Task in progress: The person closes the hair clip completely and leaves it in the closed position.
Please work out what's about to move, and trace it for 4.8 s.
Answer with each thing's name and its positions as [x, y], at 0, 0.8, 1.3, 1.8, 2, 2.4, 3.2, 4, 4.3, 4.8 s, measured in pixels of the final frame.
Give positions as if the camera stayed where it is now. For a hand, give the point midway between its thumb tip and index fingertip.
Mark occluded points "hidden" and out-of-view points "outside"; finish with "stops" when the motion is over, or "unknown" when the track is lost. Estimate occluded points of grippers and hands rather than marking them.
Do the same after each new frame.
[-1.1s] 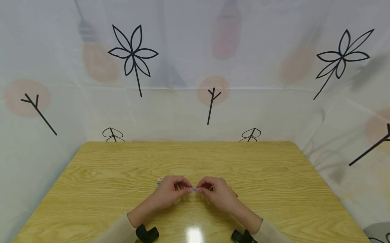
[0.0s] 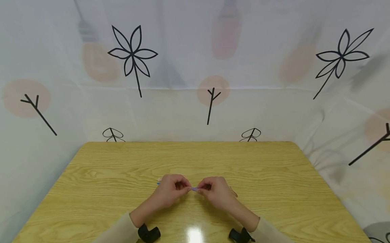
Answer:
purple snap hair clip: [194, 189] [193, 188] [193, 186] [185, 192] [178, 195] [168, 199] [160, 193] stops
left hand: [196, 189] [195, 189] [195, 188] [187, 192] [180, 196] [169, 199] [164, 191] [208, 194] [219, 196] [229, 198]
right hand: [202, 192] [201, 192] [201, 189] [192, 195] [186, 198] [177, 200] [184, 194] [226, 191] [232, 199] [235, 208]

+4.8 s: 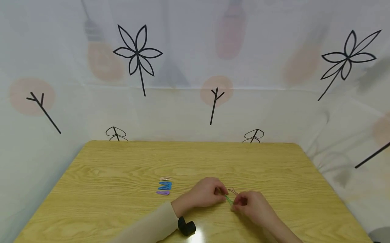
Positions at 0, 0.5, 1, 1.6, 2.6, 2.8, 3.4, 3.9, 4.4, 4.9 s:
green snap hair clip: [229, 200] [230, 203] [228, 199] [221, 193] [213, 189] [212, 191] [204, 197] [191, 206] [184, 203] [177, 201]
left hand: [232, 199] [232, 203] [230, 202] [223, 195] [215, 190] [215, 192] [206, 196] [194, 206] [185, 205] [179, 202]
right hand: [238, 209] [239, 211] [237, 204] [229, 193] [223, 192] [222, 193] [213, 201] [200, 211] [193, 205] [186, 204]

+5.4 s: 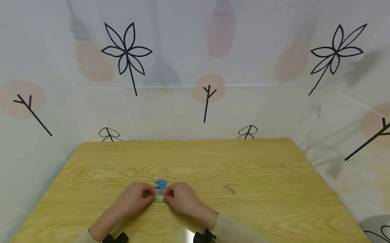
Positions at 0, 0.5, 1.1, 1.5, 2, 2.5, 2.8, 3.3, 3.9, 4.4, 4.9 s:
pink snap hair clip: [229, 189] [229, 189] [229, 189] [229, 189] [223, 191] [207, 194] [201, 193] [191, 191] [183, 196] [174, 204] [165, 208]
left hand: [160, 199] [162, 195] [197, 195] [215, 193] [218, 192] [210, 195] [204, 196] [193, 193] [185, 195] [176, 203] [168, 209]
right hand: [169, 200] [173, 197] [208, 183] [233, 185] [228, 190] [214, 197] [208, 195] [200, 195] [192, 200] [182, 207] [173, 210]

